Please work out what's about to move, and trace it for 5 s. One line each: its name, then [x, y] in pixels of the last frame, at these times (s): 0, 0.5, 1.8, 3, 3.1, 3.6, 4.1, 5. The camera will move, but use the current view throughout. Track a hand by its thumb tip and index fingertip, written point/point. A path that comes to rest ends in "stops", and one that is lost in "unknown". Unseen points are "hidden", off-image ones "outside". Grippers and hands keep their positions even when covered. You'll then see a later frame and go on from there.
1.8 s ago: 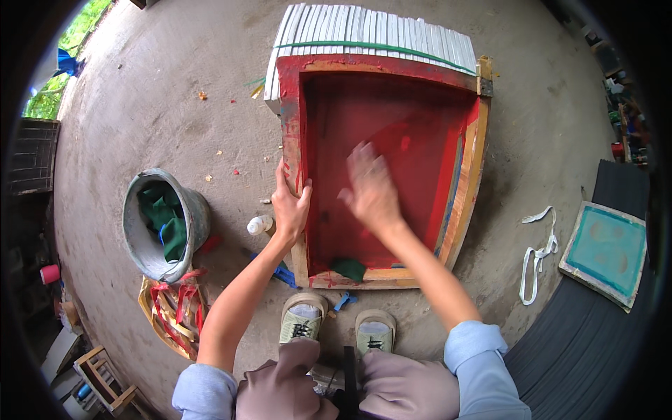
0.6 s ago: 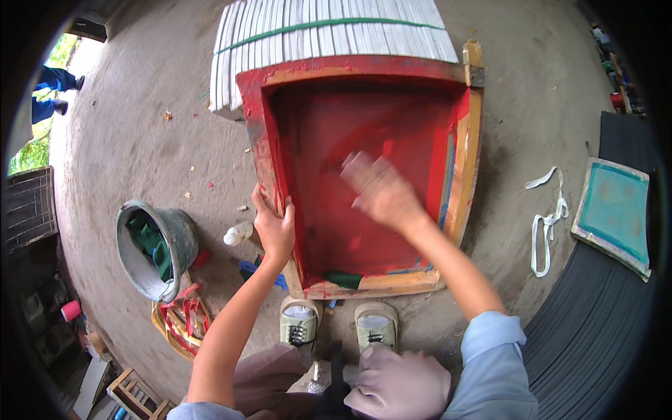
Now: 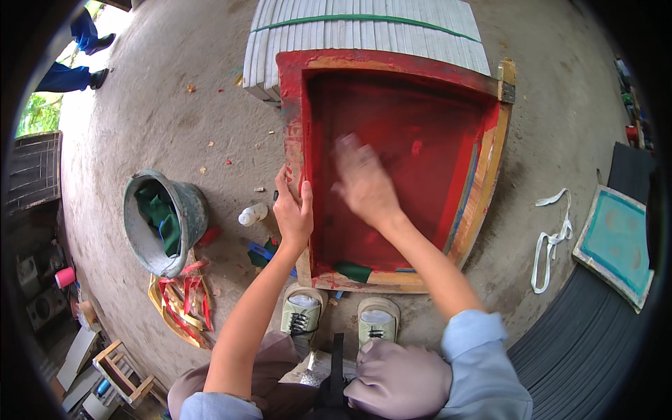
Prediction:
dark green cloth scrap: hidden hidden [342, 188] [422, 88] hidden hidden hidden hidden
left hand: [305, 179]/[283, 166] [307, 175]/[284, 162] [318, 184]/[290, 162] [310, 184]/[282, 166] [310, 185]/[284, 168] [312, 187]/[283, 168] [303, 184]/[277, 168] [303, 183]/[280, 169]
right hand: [333, 189]/[335, 151] [378, 123]/[384, 89] [357, 224]/[343, 199] [392, 112]/[410, 82] [366, 126]/[386, 95] [371, 138]/[372, 106] [374, 201]/[376, 172] [368, 223]/[365, 198]

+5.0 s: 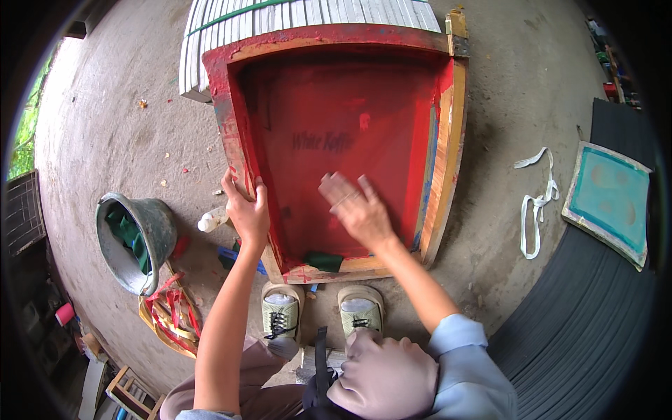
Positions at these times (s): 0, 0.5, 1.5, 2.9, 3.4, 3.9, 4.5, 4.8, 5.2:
dark green cloth scrap: [323, 261] [323, 261] [315, 262] [411, 90] [374, 113] [278, 148] [298, 101] [293, 171] [293, 134]
left hand: [257, 180]/[232, 170] [257, 182]/[229, 172] [271, 171]/[237, 157] [267, 178]/[237, 165] stops
right hand: [332, 211]/[323, 185] [378, 136]/[387, 105] [333, 256]/[326, 247] [384, 118]/[393, 92] [345, 145]/[356, 116] [288, 182]/[272, 161] [307, 135]/[292, 111] [307, 193]/[290, 172] [290, 172]/[280, 149]

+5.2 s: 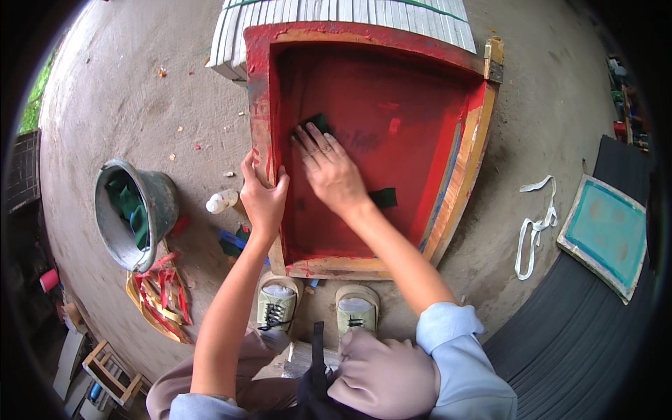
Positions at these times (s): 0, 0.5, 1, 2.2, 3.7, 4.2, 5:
dark green cloth scrap: [381, 198] [381, 198] [381, 198] [381, 198] [381, 198] [359, 193] [448, 212]
dark green cloth scrap: [314, 128] [350, 93] [417, 117] [390, 115] [275, 237] [299, 219] [291, 230]
left hand: [282, 168]/[253, 151] [271, 173]/[243, 159] [272, 169]/[245, 155] [273, 153]/[244, 138] [268, 235]/[253, 207] [301, 226]/[303, 209] [299, 206]/[297, 193]
right hand: [303, 166]/[297, 142] [325, 131]/[329, 100] [387, 140]/[401, 114] [375, 150]/[371, 125] [292, 205]/[289, 198] [358, 199]/[366, 186] [453, 201]/[460, 192]

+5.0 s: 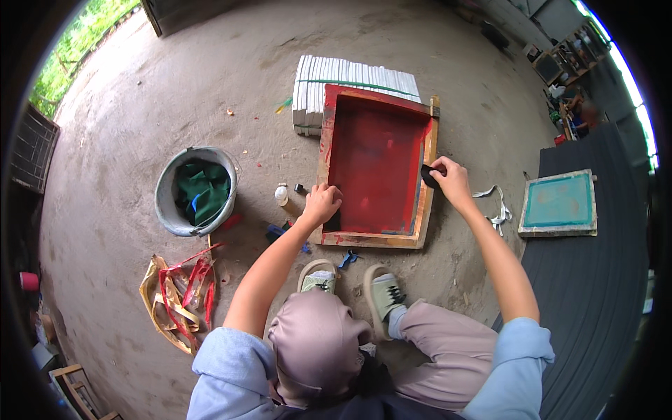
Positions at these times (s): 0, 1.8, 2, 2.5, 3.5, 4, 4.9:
dark green cloth scrap: [429, 175] hidden [414, 134] [412, 160] [407, 178] [406, 150] [376, 183]
left hand: [339, 205]/[338, 198] [343, 168]/[344, 167] stops
right hand: [431, 172]/[433, 168] [377, 186]/[384, 169] [409, 144]/[414, 135] [395, 169]/[401, 155] [392, 182]/[399, 167] [383, 171]/[388, 155] [372, 187]/[374, 174]

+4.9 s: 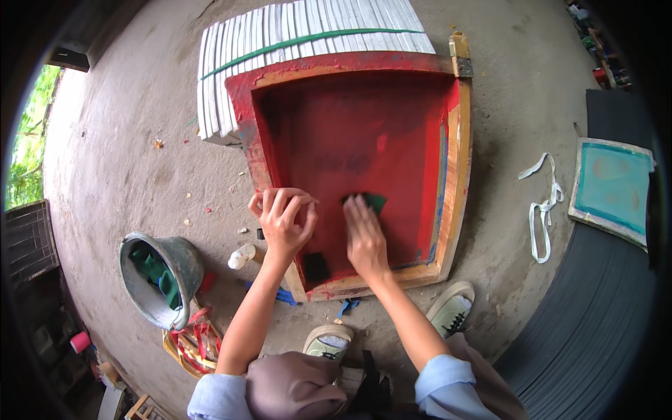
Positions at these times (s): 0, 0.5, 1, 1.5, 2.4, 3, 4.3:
dark green cloth scrap: [365, 204] [399, 155] [393, 173] [385, 210] [397, 184] [428, 119] [298, 389]
left hand: [310, 205]/[310, 203] [311, 204]/[311, 203] [309, 203]/[309, 202] [306, 205]/[307, 204] [326, 195]/[316, 192] [321, 195]/[316, 194] outside/[208, 401]
right hand: [360, 208]/[360, 187] [374, 190]/[371, 167] [369, 192]/[373, 167] [367, 222]/[365, 199] [377, 204]/[375, 182] [385, 148]/[399, 119] [331, 373]/[330, 326]

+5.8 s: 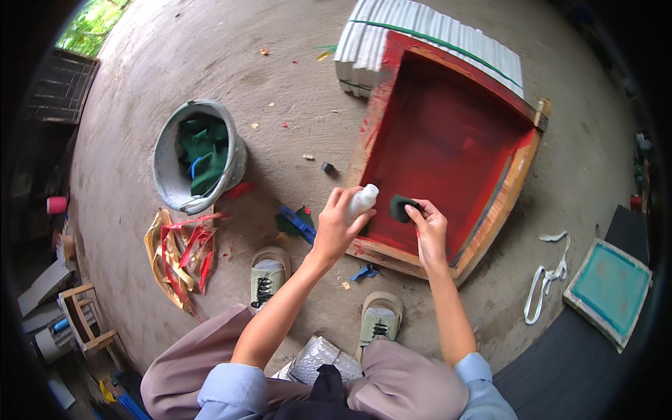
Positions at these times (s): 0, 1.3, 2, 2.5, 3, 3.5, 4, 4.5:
dark green cloth scrap: [402, 208] [395, 205] [428, 212] [455, 203] [469, 186] [481, 164] [486, 156] [491, 148]
small plastic bottle with white top: [359, 203] [318, 197] stops
left hand: [372, 212]/[361, 189] [329, 196]/[319, 182] [372, 197]/[378, 185] [374, 218]/[375, 207] [370, 215]/[369, 213] [372, 214]/[371, 211] stops
right hand: [407, 205]/[405, 200] [405, 204]/[402, 197] [405, 228]/[425, 200] [427, 212]/[454, 191] [443, 197]/[466, 178] [452, 182]/[475, 162] [460, 177]/[466, 154] [468, 165]/[477, 145]

